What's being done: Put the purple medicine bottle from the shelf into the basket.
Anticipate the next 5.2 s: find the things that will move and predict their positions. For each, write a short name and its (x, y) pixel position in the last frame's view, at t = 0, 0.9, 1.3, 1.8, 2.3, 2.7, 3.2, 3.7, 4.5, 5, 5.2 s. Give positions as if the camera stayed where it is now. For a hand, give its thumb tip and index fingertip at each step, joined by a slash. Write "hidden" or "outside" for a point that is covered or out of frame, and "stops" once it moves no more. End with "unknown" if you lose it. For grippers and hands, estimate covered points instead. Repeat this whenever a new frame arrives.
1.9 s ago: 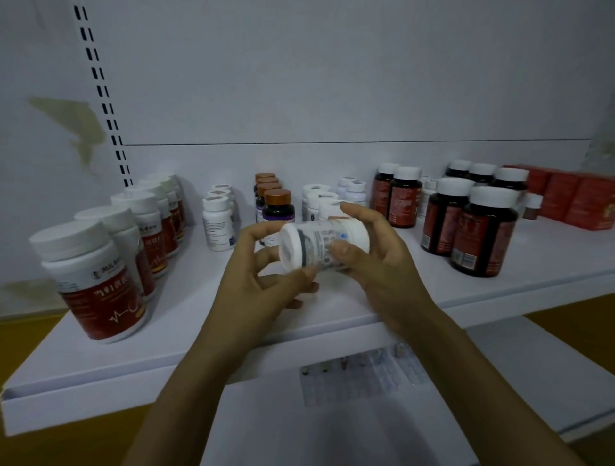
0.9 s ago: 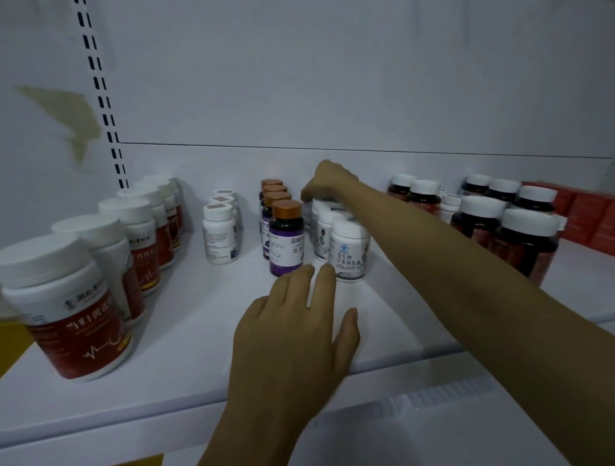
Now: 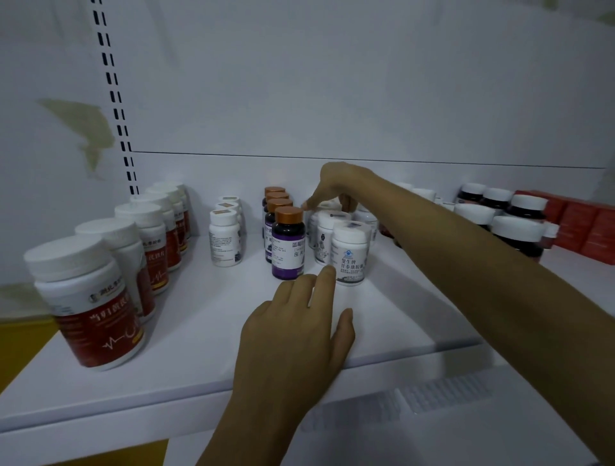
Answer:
purple medicine bottle with copper cap: (288, 244) (288, 244) (288, 244) (288, 244) (288, 244) (264, 260) (270, 258) (299, 263) (291, 254) (282, 264) (279, 252)
left hand: (348, 307)/(325, 279) (344, 309)/(322, 283) (343, 315)/(320, 285) (353, 300)/(330, 248) (311, 281)/(287, 250) (258, 255)/(243, 228) (250, 256)/(271, 252) (297, 280)/(281, 237) (278, 281)/(270, 252) (298, 302)/(248, 233) (299, 292)/(265, 229)
right hand: (302, 210)/(331, 190) (325, 230)/(354, 197) (324, 217)/(356, 195) (313, 211)/(329, 198) (260, 191)/(282, 178) (250, 220)/(264, 211) (279, 277)/(290, 228) (291, 272)/(292, 237) (288, 262)/(290, 229) (262, 262)/(286, 228) (260, 250)/(288, 222)

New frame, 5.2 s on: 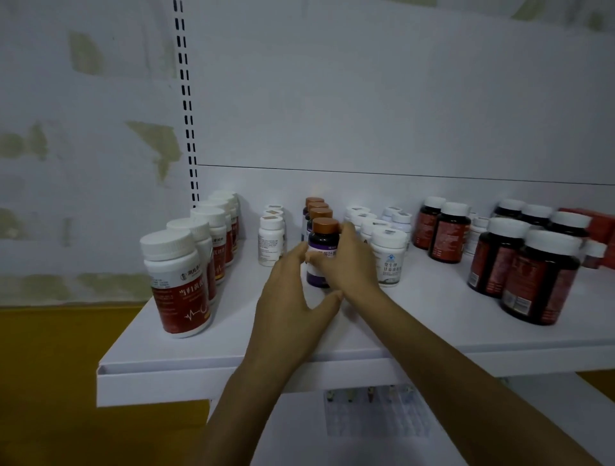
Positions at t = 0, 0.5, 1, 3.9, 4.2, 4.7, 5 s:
left hand: (340, 288)/(313, 232) (324, 288)/(305, 245) (318, 280)/(297, 245) unknown
right hand: (304, 252)/(329, 229) (310, 220)/(344, 190) (308, 213)/(326, 204) unknown

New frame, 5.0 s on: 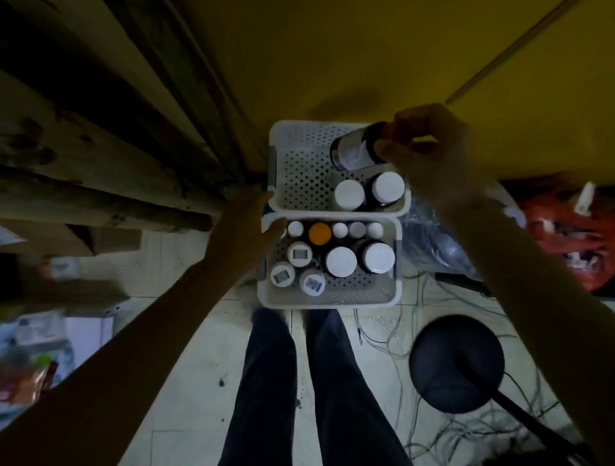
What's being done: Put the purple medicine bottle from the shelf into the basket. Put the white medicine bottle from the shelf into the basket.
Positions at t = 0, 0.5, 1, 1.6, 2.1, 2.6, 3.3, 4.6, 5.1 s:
purple medicine bottle with copper cap: (363, 147) (319, 196) stops
left hand: (284, 217)/(271, 191) (288, 234)/(284, 201) (291, 226)/(282, 185) (117, 451)/outside unknown
right hand: (377, 141)/(393, 123) (318, 194)/(316, 188) (321, 204)/(321, 167) (198, 438)/(163, 328) unknown

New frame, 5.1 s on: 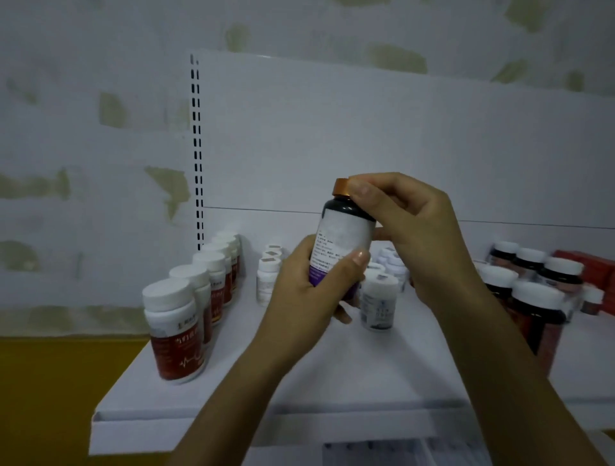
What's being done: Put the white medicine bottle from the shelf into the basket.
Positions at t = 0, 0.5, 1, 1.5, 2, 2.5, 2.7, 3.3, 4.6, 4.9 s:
purple medicine bottle with copper cap: (342, 238) (325, 283) (394, 319) (412, 353) outside hidden hidden hidden hidden hidden
left hand: (367, 246)/(353, 244) (298, 258)/(364, 283) (398, 331)/(380, 301) (433, 391)/(390, 322) outside unknown
right hand: (357, 183)/(346, 181) (374, 277)/(351, 254) (399, 299)/(373, 280) (442, 337)/(415, 315) outside unknown

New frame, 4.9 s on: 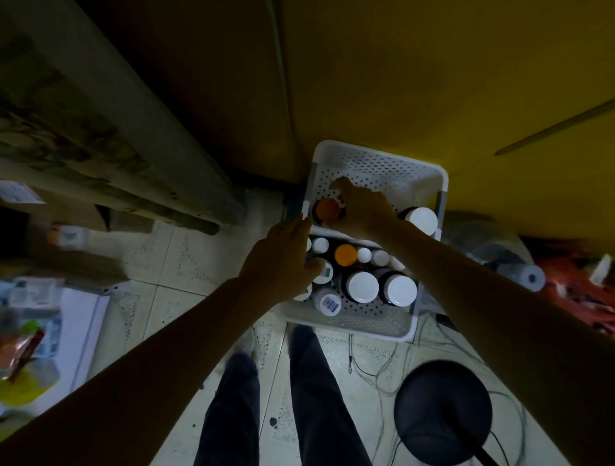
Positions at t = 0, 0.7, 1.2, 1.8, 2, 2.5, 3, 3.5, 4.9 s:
left hand: (326, 254)/(311, 208) outside unknown
right hand: (323, 218)/(334, 181) outside unknown

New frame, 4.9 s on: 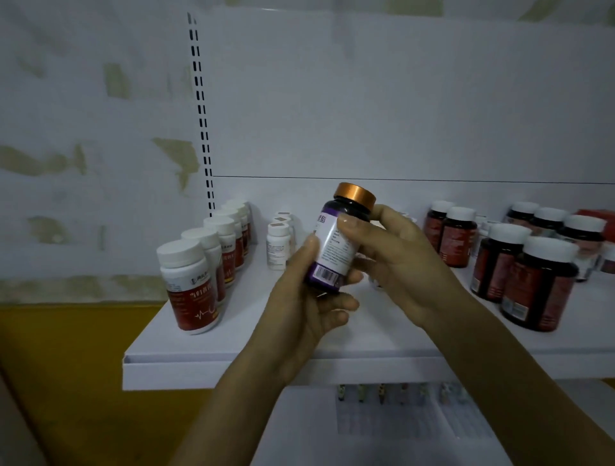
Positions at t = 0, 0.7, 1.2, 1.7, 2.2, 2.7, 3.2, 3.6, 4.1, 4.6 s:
purple medicine bottle with copper cap: (327, 256) (327, 256) (327, 256) (327, 256) (327, 256) (327, 256) (322, 254) (319, 234) (316, 218) (316, 218)
purple medicine bottle with copper cap: (338, 238) (302, 229) (297, 223) (291, 224) (311, 200) (314, 222) (312, 207) stops
small white medicine bottle: (279, 245) (279, 245) (279, 245) (279, 245) (279, 245) (279, 245) (279, 245) (279, 245) (274, 238) (303, 254)
left hand: (305, 237)/(354, 249) (283, 234)/(330, 246) (287, 233)/(321, 246) (287, 225)/(330, 243) (329, 272)/(294, 225) (328, 277)/(302, 233) (333, 278)/(308, 236) (331, 276)/(307, 229) (312, 272)/(295, 257) (317, 276)/(300, 242)
right hand: (349, 224)/(335, 210) (313, 220)/(315, 201) (325, 205)/(315, 205) (317, 198)/(304, 191) (307, 183)/(317, 180) (311, 215)/(322, 204) (309, 236)/(322, 230) (311, 221)/(324, 209) (260, 232)/(278, 217) (314, 236)/(317, 222)

